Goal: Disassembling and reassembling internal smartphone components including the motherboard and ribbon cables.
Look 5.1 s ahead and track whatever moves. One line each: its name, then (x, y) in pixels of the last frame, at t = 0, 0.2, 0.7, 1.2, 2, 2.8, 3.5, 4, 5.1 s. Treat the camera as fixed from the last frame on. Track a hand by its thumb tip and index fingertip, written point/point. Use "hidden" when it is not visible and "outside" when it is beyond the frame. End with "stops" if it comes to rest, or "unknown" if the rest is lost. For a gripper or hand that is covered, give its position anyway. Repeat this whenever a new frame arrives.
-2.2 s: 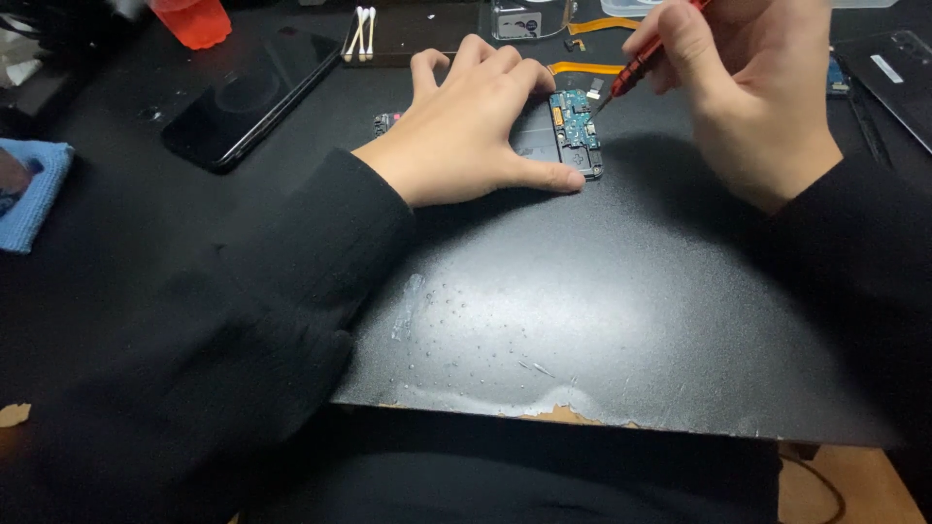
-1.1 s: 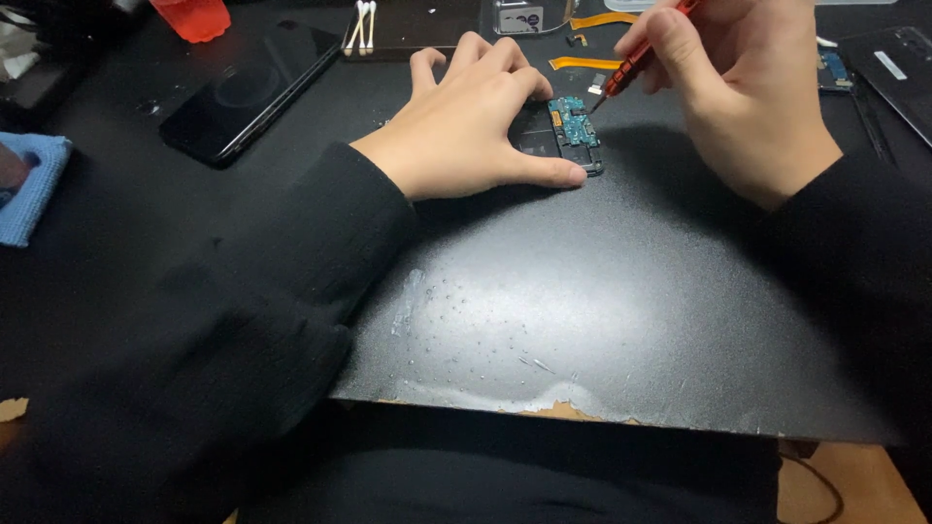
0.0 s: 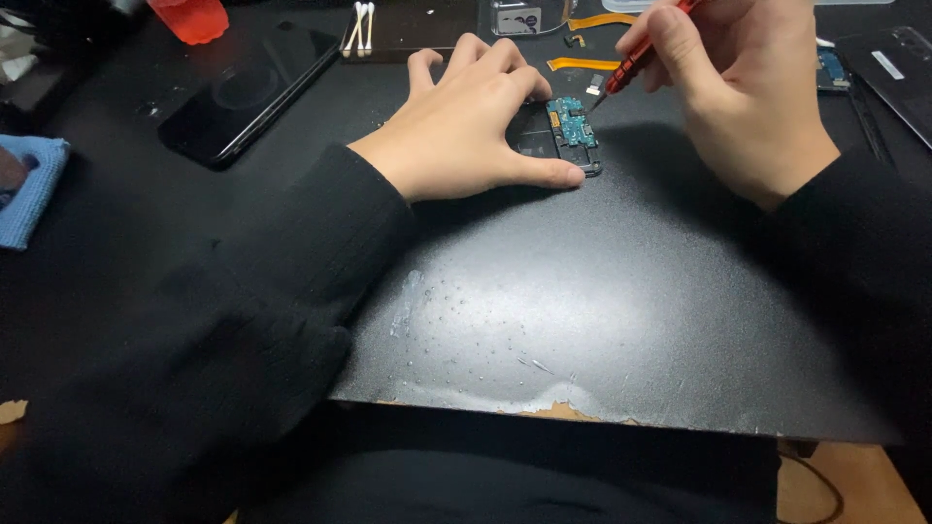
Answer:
left hand: (584, 186)/(545, 103) (585, 184)/(545, 103) (586, 184)/(545, 103) (585, 185)/(546, 103) (584, 185)/(575, 105) (585, 185)/(580, 122) (584, 184)/(581, 123) (583, 186)/(583, 129) (582, 182)/(561, 82)
right hand: (652, 5)/(633, 45) (653, 2)/(632, 46) (652, 3)/(633, 46) (651, 4)/(632, 44) (655, 2)/(638, 41) (650, 4)/(631, 47) (647, 5)/(630, 47) (653, 4)/(638, 43) outside/(646, 36)

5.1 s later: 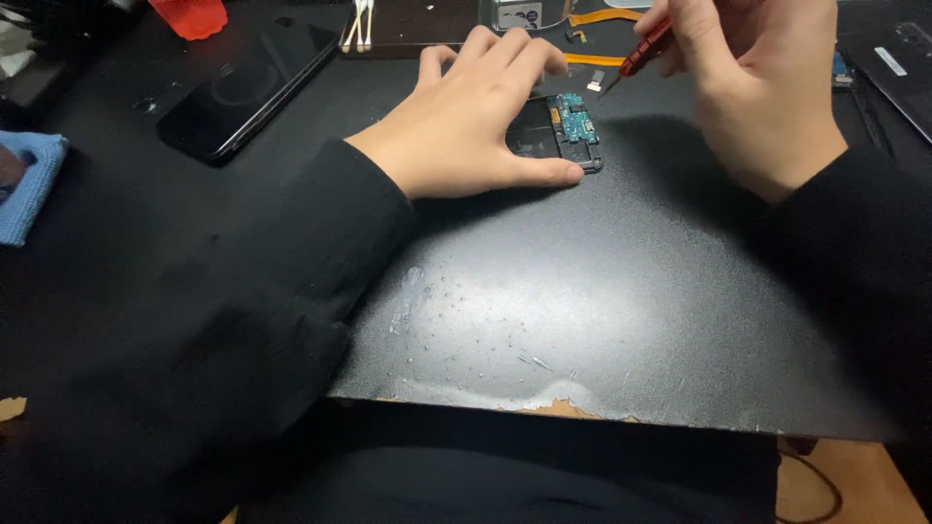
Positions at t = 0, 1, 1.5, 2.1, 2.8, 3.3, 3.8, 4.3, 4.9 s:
red precision screwdriver: (647, 48) (639, 57) (638, 58) (640, 57) (634, 59) (621, 54) (609, 42) stops
left hand: (583, 179)/(562, 78) (582, 183)/(569, 121) (582, 182)/(569, 121) (582, 181)/(572, 122) (582, 181)/(579, 123) stops
right hand: outside/(648, 31) outside/(636, 42) outside/(643, 35) outside/(640, 40) outside/(635, 41) outside/(630, 18) outside outside outside

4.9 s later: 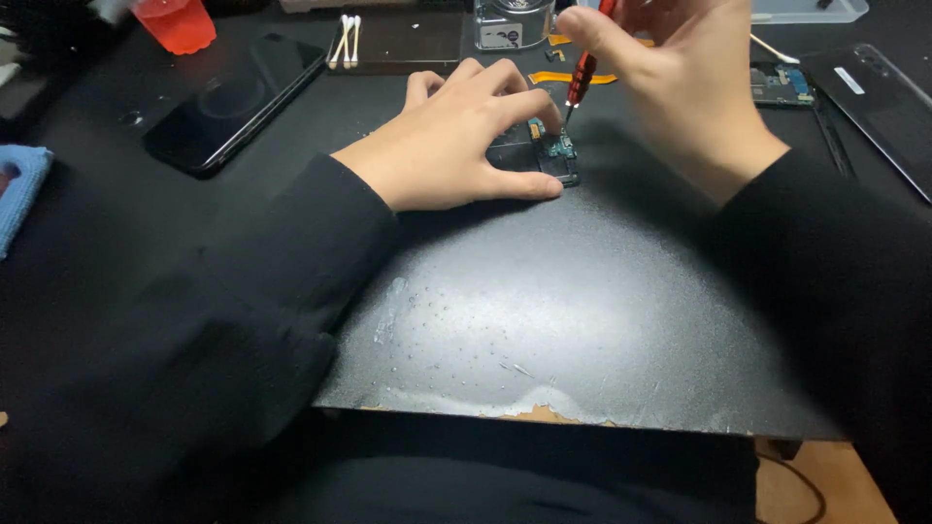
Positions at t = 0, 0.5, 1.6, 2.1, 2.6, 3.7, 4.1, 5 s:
red precision screwdriver: (585, 67) (582, 70) (613, 33) (603, 62) (605, 70) (605, 51) (629, 49) (629, 160)
opened phone chassis with battery and teal board: (510, 151) (510, 153) (510, 152) (509, 152) (510, 151) (511, 146) (513, 145) (479, 151)
left hand: (560, 196)/(556, 146) (560, 193)/(555, 144) (558, 193)/(556, 144) (560, 194)/(556, 145) (560, 193)/(556, 145) (560, 195)/(541, 84) (559, 195)/(541, 91) (511, 206)/(497, 123)
right hand: (569, 11)/(590, 9) (588, 9)/outside (579, 7)/outside (599, 9)/outside (580, 7)/(605, 5) (576, 26)/(616, 24) outside (574, 106)/(571, 92)

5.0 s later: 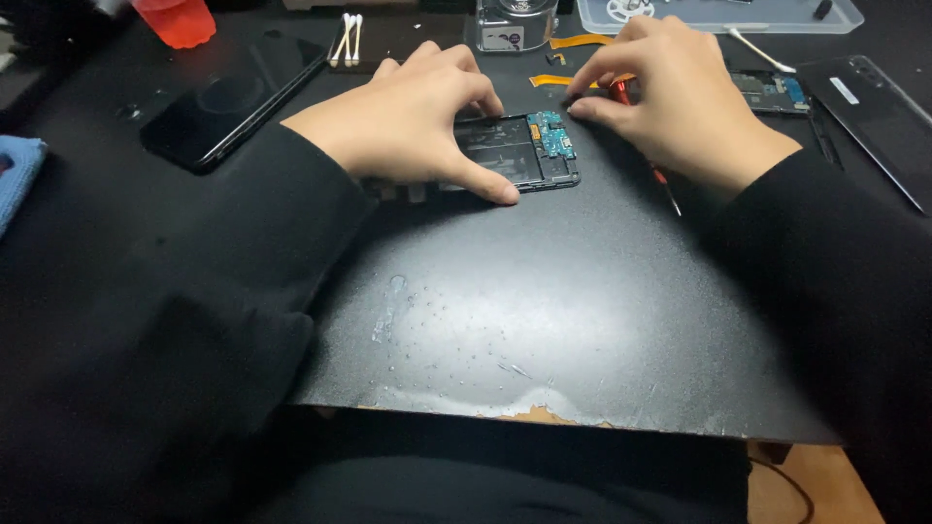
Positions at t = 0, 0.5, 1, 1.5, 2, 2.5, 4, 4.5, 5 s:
opened phone chassis with battery and teal board: (481, 151) (485, 151) (486, 150) (485, 151) (487, 151) (488, 151) (493, 137) (494, 156) (494, 149)
small black and silver jack module: (569, 105) (586, 98) (582, 152) (579, 143) (601, 90) (613, 74) hidden (592, 130) (592, 121)
left hand: (511, 206)/(498, 124) (520, 203)/(500, 121) (519, 204)/(500, 120) (521, 202)/(504, 118) (521, 203)/(505, 117) (519, 208)/(501, 114) (529, 201)/(509, 82) (527, 206)/(514, 114) (528, 200)/(515, 110)
right hand: (574, 109)/(572, 95) (584, 97)/(588, 88) (576, 144)/(574, 150) (576, 133)/(563, 140) (606, 83)/(591, 80) (618, 65)/(602, 52) (599, 90)/(603, 61) (599, 119)/(598, 102) (552, 65)/(573, 51)

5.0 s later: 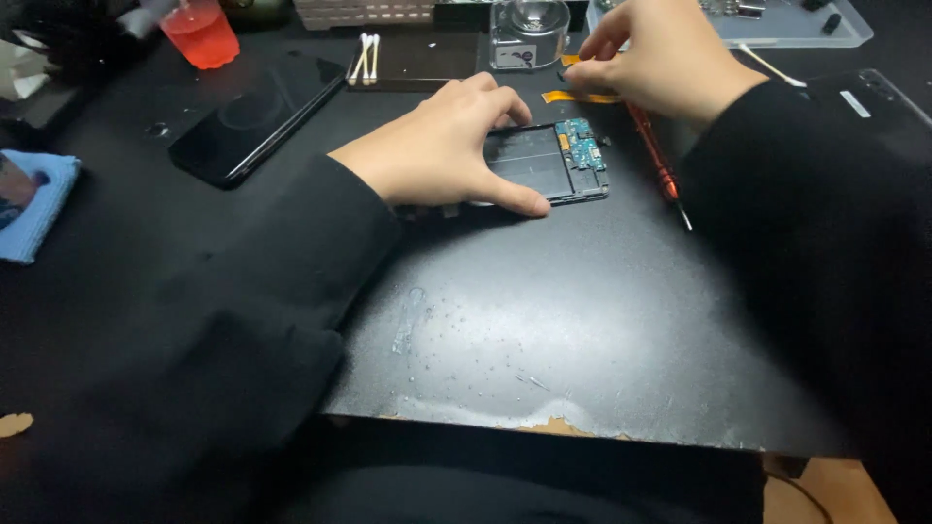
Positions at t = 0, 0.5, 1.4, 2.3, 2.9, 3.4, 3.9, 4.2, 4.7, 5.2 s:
small black part with gold flex tab: (565, 73) (586, 58) (558, 49) (574, 75) (562, 107) (600, 92) (602, 110) stops
left hand: (543, 214)/(529, 126) (553, 208)/(528, 123) (548, 52)/(548, 83) (413, 95)/(422, 104) (426, 96)/(417, 113) (436, 134)/(428, 144) (434, 122)/(427, 140) (467, 218)/(467, 132) (491, 217)/(489, 139) (493, 192)/(488, 122)
right hand: (564, 80)/(585, 65) (584, 44)/(587, 52) (577, 49)/(559, 45) (580, 64)/(582, 53) (565, 108)/(574, 104) (606, 91)/(609, 91) (658, 61)/(684, 64) (725, 92)/(811, 91) (714, 111)/(815, 54) (742, 43)/(748, 44)

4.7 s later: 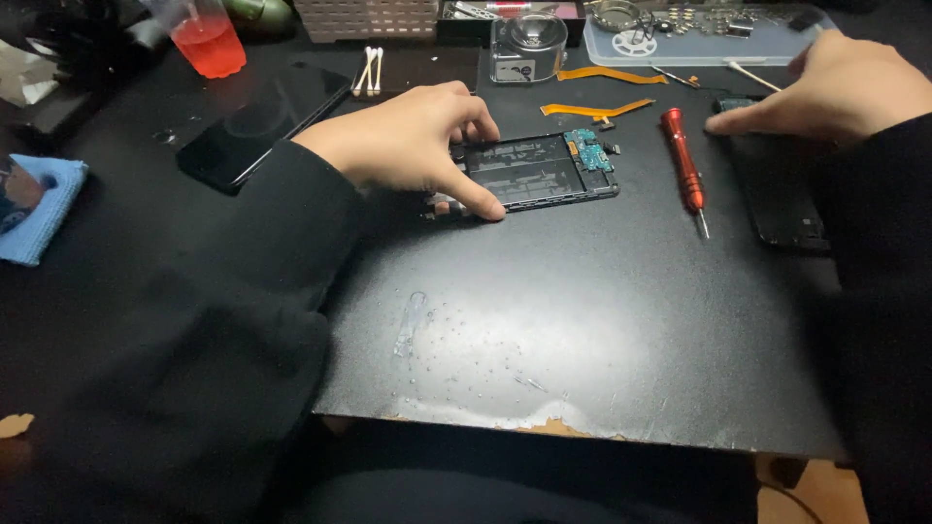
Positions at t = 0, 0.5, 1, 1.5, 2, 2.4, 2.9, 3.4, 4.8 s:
thin silver button strip with flex connector: (674, 76) (674, 76) (676, 80) (658, 55) (551, 61) (562, 55) (559, 64) (557, 64) hidden
black phone midframe: (786, 182) (786, 182) (786, 182) (786, 182) (786, 182) (786, 182) (789, 175) (815, 164) (602, 186)
blue motherboard with metal shields: (740, 108) (740, 108) (740, 108) (740, 108) (740, 108) (740, 108) (740, 108) (772, 103) (552, 343)
left hand: (495, 223)/(493, 148) (498, 198)/(493, 132) (498, 207)/(495, 138) (549, 90)/(543, 96) (560, 49)/(567, 57) (556, 48)/(564, 48) (555, 67)/(555, 57) (551, 72)/(550, 57) (575, 101)/(569, 70)
right hand: (709, 125)/(803, 72) (735, 60)/(740, 62) (698, 74)/(706, 88) (658, 25)/(659, 28) (591, 44)/(576, 62) (768, 105)/(826, 106) (843, 80)/(865, 77) (863, 100)/(838, 104) (624, 105)/(605, 100)

